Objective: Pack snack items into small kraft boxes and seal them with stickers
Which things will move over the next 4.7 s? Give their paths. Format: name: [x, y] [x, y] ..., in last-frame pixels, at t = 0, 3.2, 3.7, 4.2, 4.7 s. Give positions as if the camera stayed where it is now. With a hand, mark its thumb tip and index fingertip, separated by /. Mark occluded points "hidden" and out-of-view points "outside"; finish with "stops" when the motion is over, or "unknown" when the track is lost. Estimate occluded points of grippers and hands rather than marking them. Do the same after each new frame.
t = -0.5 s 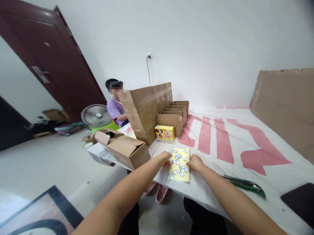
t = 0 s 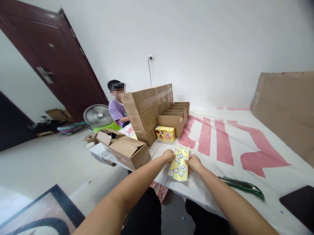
yellow sticker sheet: [180, 164] [134, 141] stops
small kraft box: [130, 152] [134, 153] [160, 155] [162, 154] [163, 155]
green utility knife: [243, 187] [243, 187] [243, 187] [243, 187] [232, 183]
right hand: [184, 161]/[185, 161] [180, 193]/[178, 189] [227, 217]/[220, 208] [227, 212]/[227, 214] [234, 184]/[232, 176]

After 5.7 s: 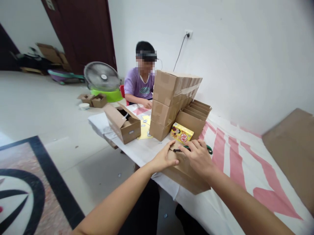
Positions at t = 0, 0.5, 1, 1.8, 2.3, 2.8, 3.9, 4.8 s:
small kraft box: [186, 171] [187, 170] [188, 170] [192, 172] [192, 172] [192, 172] [195, 178] [194, 175]
green utility knife: [194, 149] [229, 167] [259, 200] outside [257, 220] [260, 213] stops
left hand: [179, 162]/[175, 141] [181, 161]/[178, 142] [182, 163]/[179, 144] [219, 234]/[216, 230] [203, 225]/[203, 226] [207, 230]/[209, 234] [177, 182]/[179, 186] [174, 173]/[177, 176]
right hand: [184, 152]/[179, 146] [223, 169]/[210, 164] [252, 197]/[243, 186] outside/[230, 226] [244, 219]/[237, 207] outside [234, 193]/[224, 183] [212, 179]/[211, 179]

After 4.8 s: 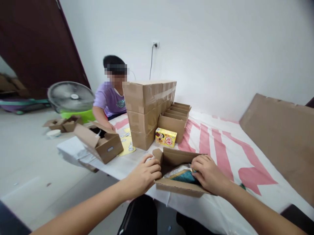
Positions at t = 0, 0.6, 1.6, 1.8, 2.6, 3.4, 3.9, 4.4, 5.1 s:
small kraft box: [181, 174] [167, 150] [167, 153] [167, 149] [165, 140] [171, 129] stops
blue snack packet: [183, 174] [199, 138] [191, 126] [193, 131] [201, 151] [191, 153] [184, 153] [169, 141] [168, 141]
left hand: [157, 177]/[161, 180] [157, 137]/[158, 126] [184, 125]/[181, 114] [184, 149]/[189, 140] [167, 151]/[161, 148] [172, 140]/[167, 139] [168, 144]/[167, 142] [166, 150]/[165, 143] [140, 153]/[135, 150]
right hand: [193, 172]/[192, 172] [217, 131]/[215, 133] [195, 128]/[196, 126] unknown

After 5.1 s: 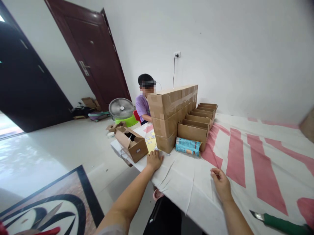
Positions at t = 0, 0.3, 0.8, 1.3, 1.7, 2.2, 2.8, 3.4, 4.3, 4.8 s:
small kraft box: [133, 144] [133, 144] [134, 146] [133, 145] [132, 154] [149, 175] [190, 189] [212, 195] [209, 199] [209, 198]
green utility knife: [282, 224] [282, 224] [282, 224] [282, 224] [282, 224] [282, 224] [282, 224] [282, 224] [200, 180] [213, 187]
left hand: [163, 156]/[159, 152] [161, 157]/[159, 153] [140, 144]/[134, 135] [141, 146]/[138, 140] [133, 160]/[135, 149] [149, 192]/[156, 176] [178, 205]/[194, 205] [184, 193]/[192, 182] [186, 189]/[190, 184] [186, 188]/[190, 184]
right hand: [212, 172]/[212, 170] [212, 172]/[212, 171] [212, 172]/[211, 172] [211, 172]/[211, 172] [211, 173]/[210, 173] [210, 172]/[209, 173] [210, 165]/[208, 161] [264, 209]/[262, 200] [204, 182]/[198, 177] [218, 189]/[211, 184]

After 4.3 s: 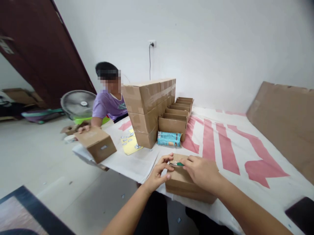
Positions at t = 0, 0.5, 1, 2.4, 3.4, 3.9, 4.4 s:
green utility knife: [183, 165] [194, 169] [236, 177] [236, 189] [237, 192] stops
left hand: [170, 176]/[174, 171] [170, 176]/[174, 171] [171, 175]/[172, 165] [171, 201]/[171, 205] outside [182, 203]/[189, 202] [178, 176]/[179, 166]
right hand: [186, 166]/[181, 164] [197, 169]/[192, 167] [237, 179]/[229, 172] [237, 194]/[233, 189] outside [238, 219]/[236, 216] [245, 202]/[242, 196]

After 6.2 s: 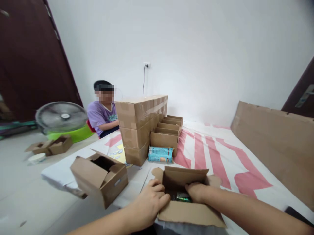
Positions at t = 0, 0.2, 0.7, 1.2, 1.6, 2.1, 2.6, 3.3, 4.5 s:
small kraft box: [186, 198] [178, 190] [164, 164] stops
green and white drink carton: [182, 196] [181, 179] [198, 151] [182, 131] [180, 134] [180, 188] [166, 182] [170, 164] [170, 166]
left hand: [162, 211]/[166, 206] [153, 196]/[155, 195] [154, 167]/[162, 152] [179, 138]/[178, 128] [177, 141]/[174, 131] [174, 197]/[172, 180] [158, 190]/[158, 179] [166, 168]/[160, 160] [141, 160]/[140, 159]
right hand: [190, 202]/[186, 195] [190, 190]/[187, 174] [201, 156]/[200, 144] [183, 136]/[187, 125] [183, 140]/[187, 131] [180, 199]/[183, 181] [175, 201]/[177, 182] [255, 193]/[272, 194] unknown

